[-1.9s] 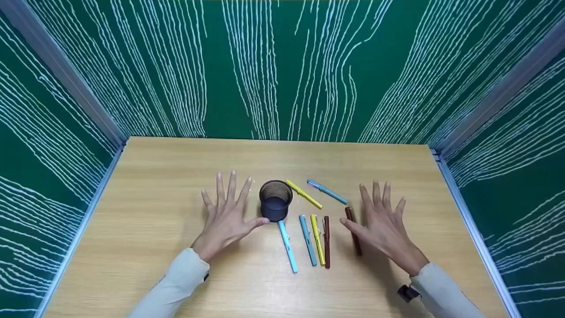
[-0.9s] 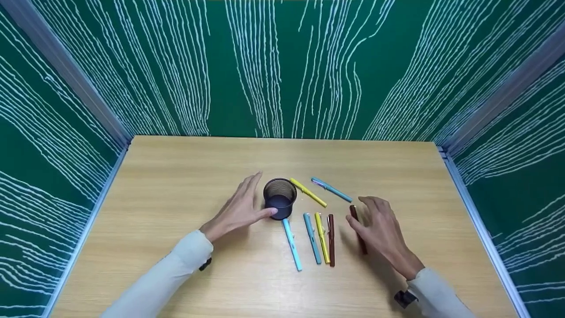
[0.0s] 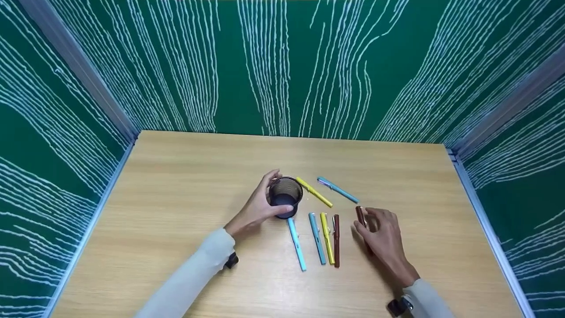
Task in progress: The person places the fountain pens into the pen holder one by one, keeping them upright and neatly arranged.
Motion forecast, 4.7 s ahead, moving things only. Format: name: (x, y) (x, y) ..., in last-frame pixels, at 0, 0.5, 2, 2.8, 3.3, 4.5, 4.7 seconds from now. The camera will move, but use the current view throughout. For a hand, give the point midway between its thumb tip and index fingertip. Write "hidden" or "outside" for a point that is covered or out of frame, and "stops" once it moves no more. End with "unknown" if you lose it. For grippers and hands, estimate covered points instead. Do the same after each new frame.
dark red fountain pen: (365, 228) (365, 228) (378, 218) (364, 204) (355, 194) (340, 182) (337, 180)
right hand: (372, 215) (371, 218) (385, 212) (372, 198) (365, 188) (351, 177) (349, 176)

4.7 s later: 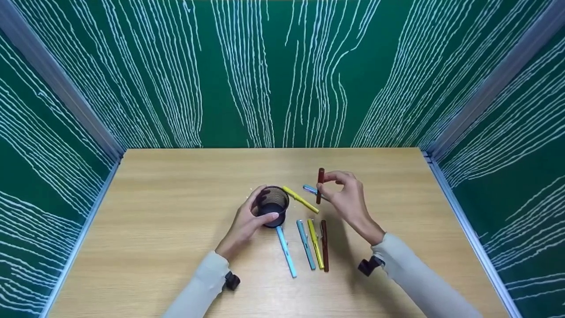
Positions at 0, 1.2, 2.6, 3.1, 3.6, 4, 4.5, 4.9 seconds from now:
dark red fountain pen: (320, 185) (300, 182) (280, 193) (276, 197) stops
right hand: (330, 181) (310, 177) (290, 188) (286, 196) (287, 196) (294, 190) (312, 191) (322, 196)

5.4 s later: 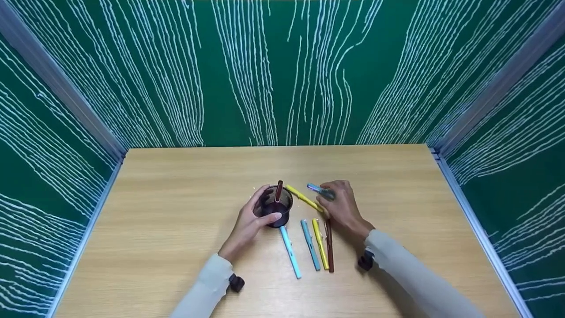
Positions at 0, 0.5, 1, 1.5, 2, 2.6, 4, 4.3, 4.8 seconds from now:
light blue fountain pen: (326, 193) (325, 193) (325, 193) (329, 192) (332, 191) (332, 189) (308, 187) (302, 187) (291, 188)
right hand: (330, 191) (330, 191) (332, 193) (335, 191) (339, 189) (340, 187) (318, 187) (311, 186) (303, 185)

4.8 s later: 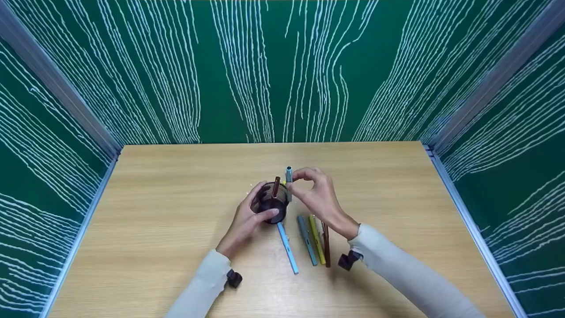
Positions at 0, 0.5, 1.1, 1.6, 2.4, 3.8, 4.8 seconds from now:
light blue fountain pen: (289, 184) (283, 185) (284, 194) (284, 196) (277, 192) stops
dark red fountain pen: (327, 242) (327, 242) (327, 242) (327, 242) (327, 242) (326, 241) (336, 222)
right hand: (300, 181) (293, 182) (294, 192) (297, 190) (323, 193) (336, 226) (341, 218)

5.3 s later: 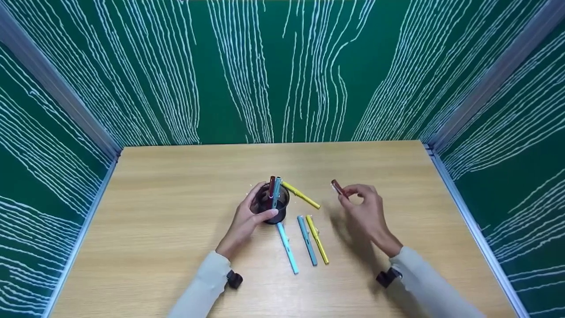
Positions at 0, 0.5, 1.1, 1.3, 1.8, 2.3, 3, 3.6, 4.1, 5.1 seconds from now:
dark red fountain pen: (345, 196) (340, 186) (321, 186) (316, 185) (308, 181) (297, 180) (291, 185) (289, 195) (284, 194) (284, 194)
right hand: (352, 194) (345, 180) (328, 178) (323, 177) (316, 174) (310, 174) (304, 182) (300, 193) (307, 198) (321, 221)

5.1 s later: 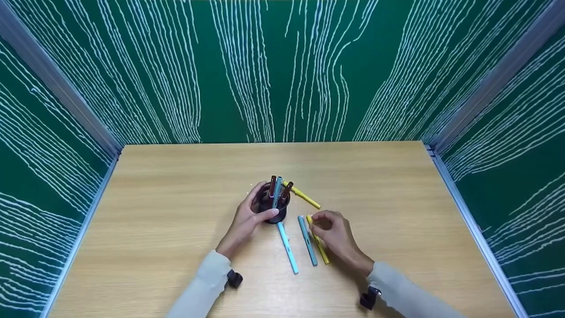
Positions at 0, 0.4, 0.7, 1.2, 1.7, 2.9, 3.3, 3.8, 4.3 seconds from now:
yellow fountain pen: (318, 239) (318, 239) (319, 238) (323, 234) (326, 230) (316, 211) (310, 202) (306, 186) (292, 183)
right hand: (322, 221) (324, 227) (325, 229) (328, 230) (330, 226) (326, 207) (323, 197) (319, 182) (305, 179)

